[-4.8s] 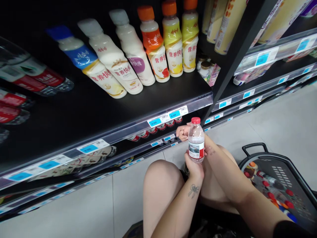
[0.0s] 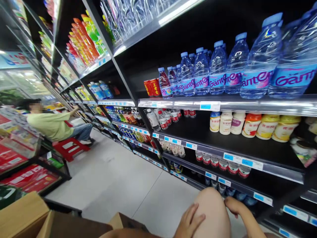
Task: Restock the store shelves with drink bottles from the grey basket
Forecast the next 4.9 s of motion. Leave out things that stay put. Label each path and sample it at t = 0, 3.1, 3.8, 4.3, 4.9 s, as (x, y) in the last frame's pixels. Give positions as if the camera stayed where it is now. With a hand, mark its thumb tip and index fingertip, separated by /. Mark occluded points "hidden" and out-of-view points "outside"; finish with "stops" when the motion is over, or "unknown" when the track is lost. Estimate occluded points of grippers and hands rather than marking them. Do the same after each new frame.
clear water bottle with red cap and red-white label: hidden hidden outside outside (271, 231)
left hand: outside/(204, 220) outside outside outside outside

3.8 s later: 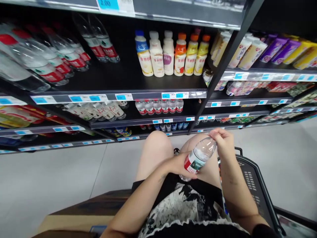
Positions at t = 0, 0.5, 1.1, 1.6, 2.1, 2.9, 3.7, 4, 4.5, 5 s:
clear water bottle with red cap and red-white label: (199, 157) (177, 144) (191, 131) (193, 135) (191, 139) stops
left hand: (196, 181)/(199, 162) (173, 153)/(187, 154) (193, 151)/(189, 139) (195, 155)/(193, 150) (195, 153)/(193, 150) stops
right hand: (210, 132)/(210, 135) (186, 127)/(172, 133) (193, 129)/(189, 128) (207, 127)/(189, 127) (199, 126)/(184, 132) stops

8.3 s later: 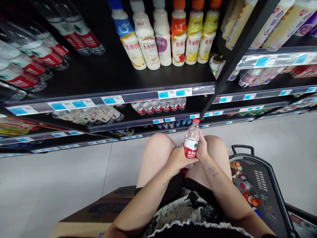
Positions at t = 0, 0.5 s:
clear water bottle with red cap and red-white label: (192, 140) (140, 130)
left hand: (198, 161)/(191, 146) (165, 137)/(158, 126)
right hand: (198, 130)/(190, 133) (169, 138)/(167, 139)

